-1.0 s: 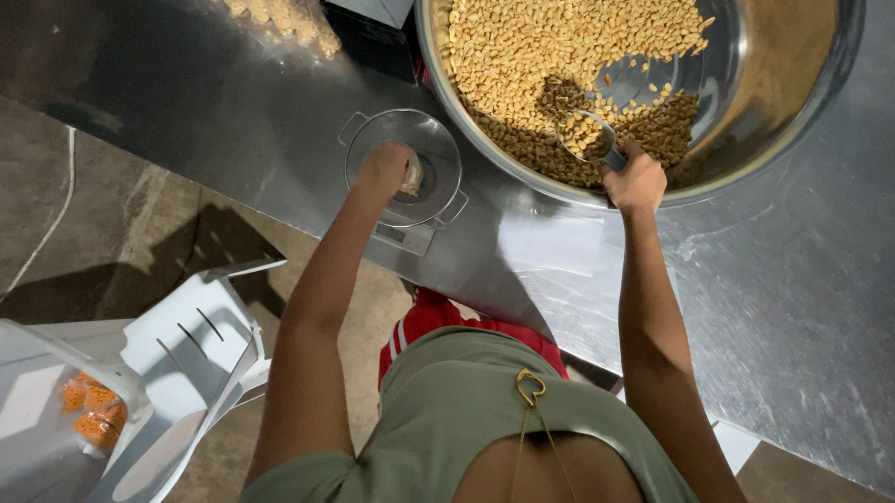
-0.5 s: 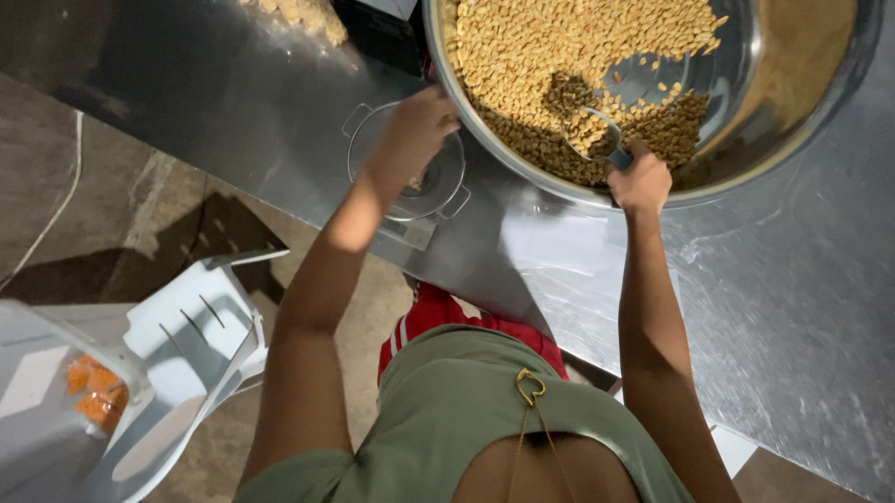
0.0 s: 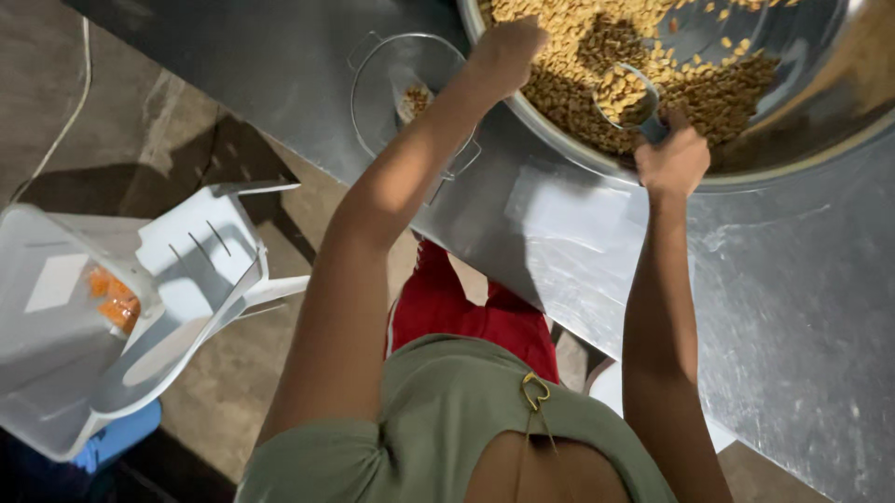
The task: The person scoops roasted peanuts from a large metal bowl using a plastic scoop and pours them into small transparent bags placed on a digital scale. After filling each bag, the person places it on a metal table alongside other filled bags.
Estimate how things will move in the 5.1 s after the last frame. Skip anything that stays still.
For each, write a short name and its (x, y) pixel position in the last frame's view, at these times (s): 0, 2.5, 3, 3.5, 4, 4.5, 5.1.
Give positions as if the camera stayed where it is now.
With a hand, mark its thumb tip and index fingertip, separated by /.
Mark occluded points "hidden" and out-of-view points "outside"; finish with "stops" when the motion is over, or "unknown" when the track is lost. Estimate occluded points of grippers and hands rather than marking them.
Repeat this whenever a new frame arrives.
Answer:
light blue plastic scoop: (628, 98) hidden (630, 71) (580, 428) outside outside (613, 457)
small clear peanut bag: (413, 99) outside outside hidden hidden hidden hidden
small clear peanut bag: hidden hidden hidden hidden hidden (627, 325) (506, 364)
left hand: (523, 56)/(528, 50) outside outside (458, 334)/(448, 325) (597, 373)/(597, 371) (623, 337)/(622, 335) (489, 376)/(492, 374)

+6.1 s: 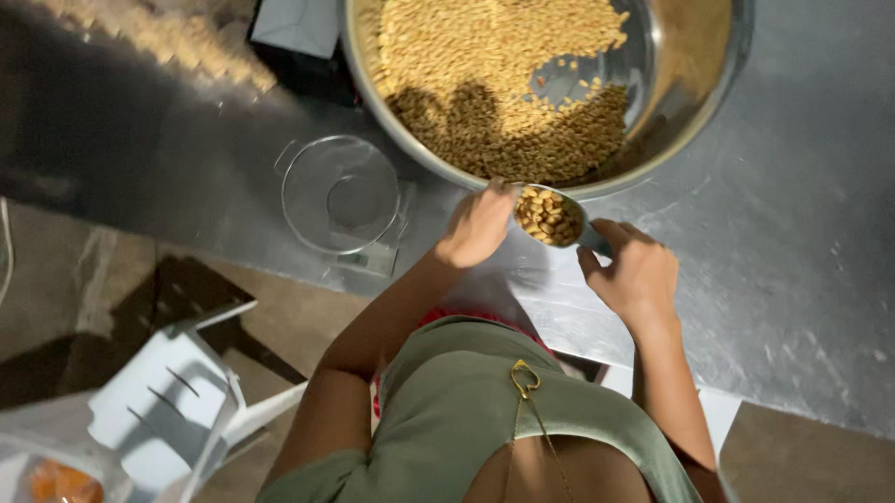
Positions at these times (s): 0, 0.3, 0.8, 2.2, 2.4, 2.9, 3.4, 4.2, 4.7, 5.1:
light blue plastic scoop: (552, 218) (544, 215) (598, 163) (603, 138) (596, 146) (585, 153) (654, 56) (542, 120) (550, 168) (552, 180)
small clear peanut bag: (509, 215) (506, 219) (496, 240) (540, 165) (539, 167) (537, 171) (497, 221) (483, 232) (498, 197) (504, 194)
left hand: (495, 213)/(506, 187) (497, 220)/(503, 187) (491, 253)/(494, 227) (534, 177)/(536, 143) (536, 179)/(526, 138) (536, 180)/(528, 139) (493, 231)/(494, 203) (483, 238)/(477, 211) (491, 201)/(492, 175) (497, 199)/(499, 167)
right hand: (586, 252)/(592, 224) (581, 241)/(589, 228) (668, 160)/(668, 158) (656, 153)/(653, 120) (649, 160)/(642, 127) (629, 153)/(615, 124) (707, 65)/(702, 37) (572, 139)/(565, 112) (606, 181)/(591, 152) (608, 189)/(597, 161)

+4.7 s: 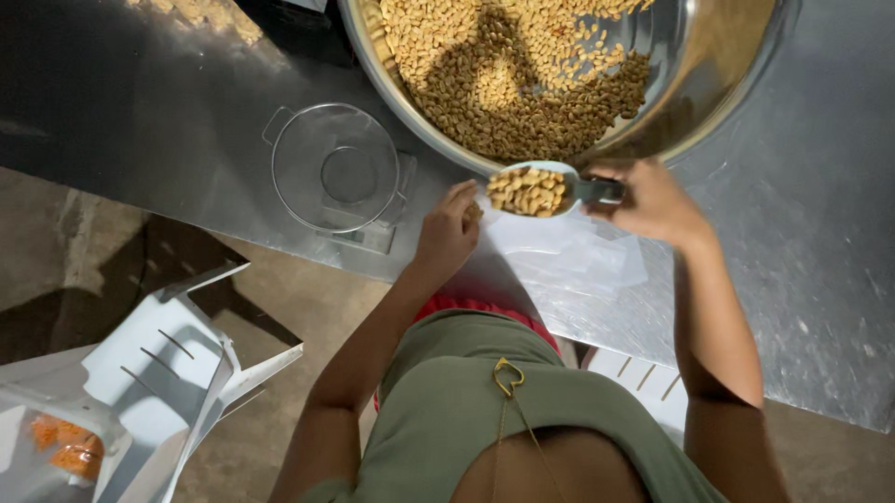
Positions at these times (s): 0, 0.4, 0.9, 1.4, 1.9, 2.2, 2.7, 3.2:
light blue plastic scoop: (534, 190) (535, 202) (553, 120) (550, 82) (547, 75) stops
small clear peanut bag: (478, 211) (485, 207) (458, 204) (442, 220) (329, 147) (321, 144) stops
left hand: (470, 214)/(475, 187) (477, 211)/(483, 178) (455, 216)/(454, 179) (439, 229)/(437, 200) (336, 158)/(312, 114) (325, 149)/(301, 114) (313, 153)/(308, 132) (305, 154)/(297, 134)
right hand: (590, 213)/(580, 179) (592, 221)/(585, 188) (582, 160)/(586, 138) (570, 115)/(580, 103) stops

